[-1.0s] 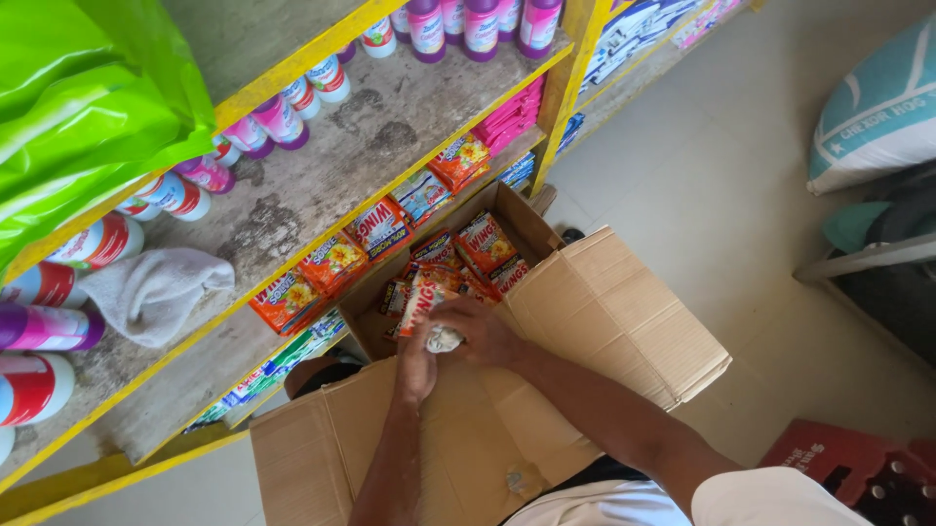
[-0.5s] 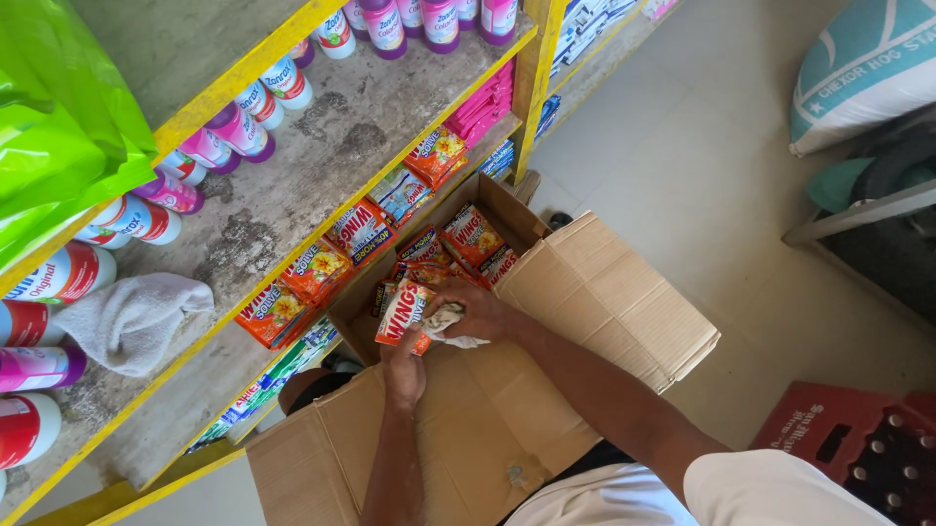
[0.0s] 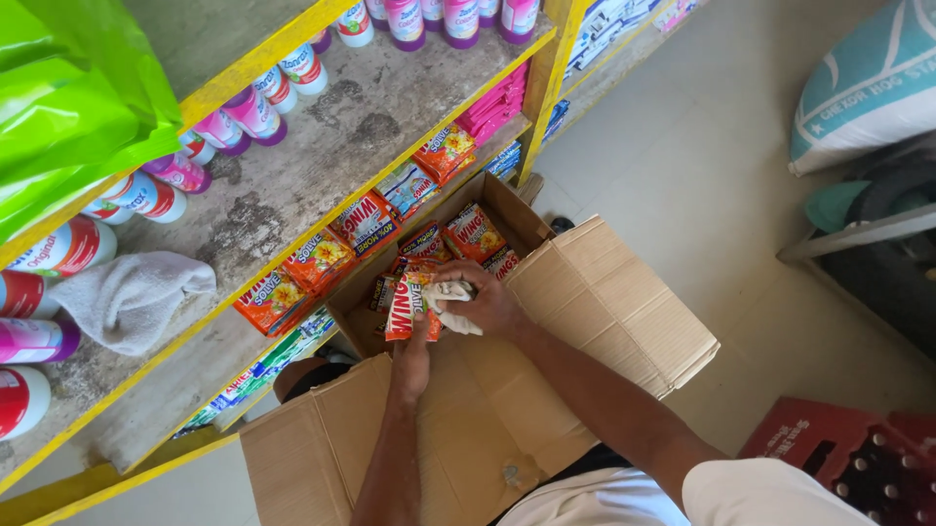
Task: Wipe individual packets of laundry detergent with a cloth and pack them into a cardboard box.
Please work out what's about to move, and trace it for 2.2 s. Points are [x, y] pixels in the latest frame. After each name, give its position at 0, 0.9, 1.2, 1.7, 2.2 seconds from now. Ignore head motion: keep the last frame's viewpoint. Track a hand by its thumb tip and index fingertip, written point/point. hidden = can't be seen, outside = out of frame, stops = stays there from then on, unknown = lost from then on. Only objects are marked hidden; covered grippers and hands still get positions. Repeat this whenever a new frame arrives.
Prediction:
small crumpled off-white cloth: [450, 304] [436, 302] [421, 347] [422, 345] [442, 313]
left hand: [418, 316]/[416, 304] [390, 320]/[419, 300] [384, 318]/[425, 317] [379, 319]/[413, 309] [388, 319]/[403, 306]
right hand: [436, 304]/[435, 278] [430, 304]/[422, 280] [414, 343]/[402, 329] [415, 348]/[405, 334] [432, 325]/[425, 302]

